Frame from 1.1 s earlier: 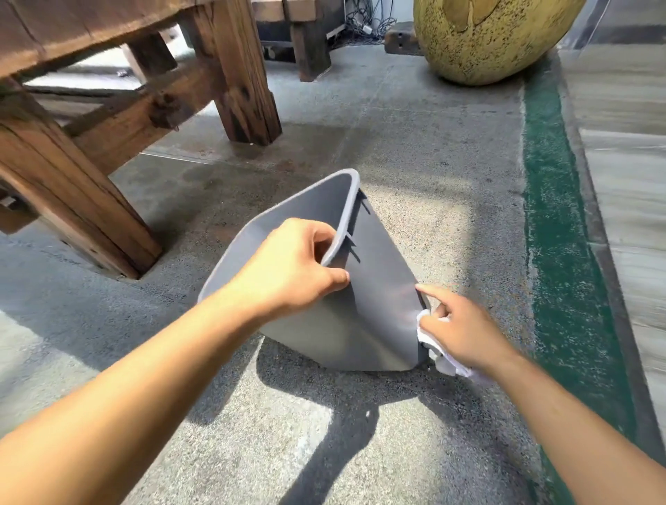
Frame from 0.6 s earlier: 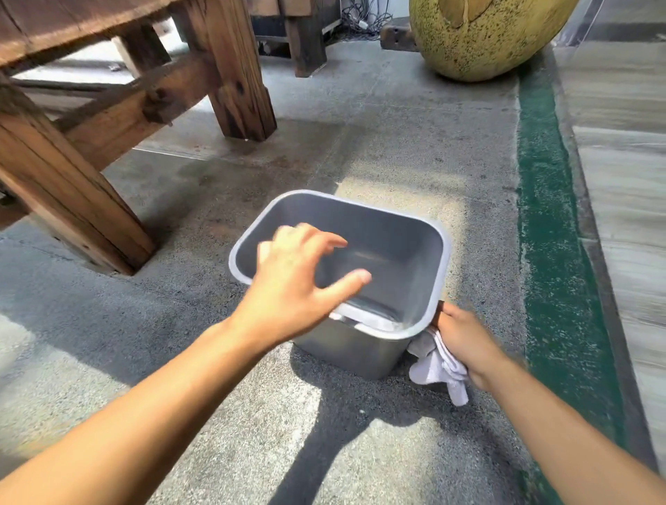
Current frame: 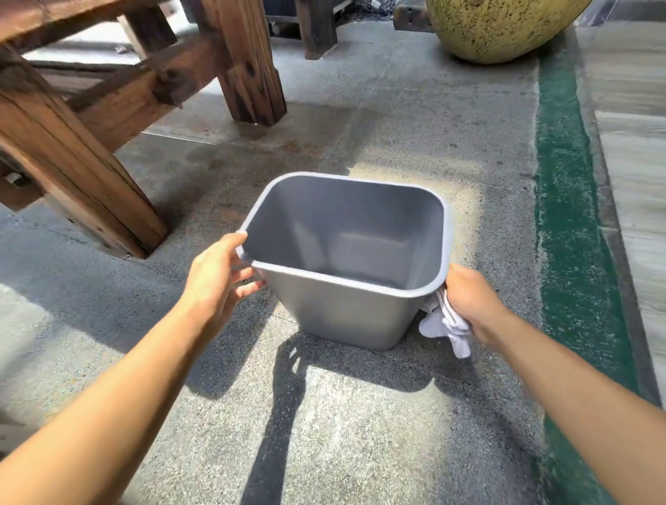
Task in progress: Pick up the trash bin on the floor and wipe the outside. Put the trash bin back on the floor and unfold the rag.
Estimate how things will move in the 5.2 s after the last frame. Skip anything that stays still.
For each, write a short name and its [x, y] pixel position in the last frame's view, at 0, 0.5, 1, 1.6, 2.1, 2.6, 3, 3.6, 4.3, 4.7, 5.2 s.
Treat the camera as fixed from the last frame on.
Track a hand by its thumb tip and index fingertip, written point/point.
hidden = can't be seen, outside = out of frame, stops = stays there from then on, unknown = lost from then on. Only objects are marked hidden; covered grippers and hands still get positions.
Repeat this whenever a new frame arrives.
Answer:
gray plastic trash bin: [347, 262] [340, 258] [341, 248] stops
white rag: [445, 323] [436, 316] [412, 388] [436, 444] outside hidden hidden hidden hidden outside outside
left hand: [246, 235]/[257, 240] [212, 268]/[248, 280] [388, 381]/[396, 394] [407, 434]/[400, 413] [318, 504]/[340, 464] unknown
right hand: [440, 266]/[431, 290] [435, 264]/[425, 284] [411, 364]/[386, 363] [448, 456]/[427, 424] [481, 372]/[454, 461] unknown

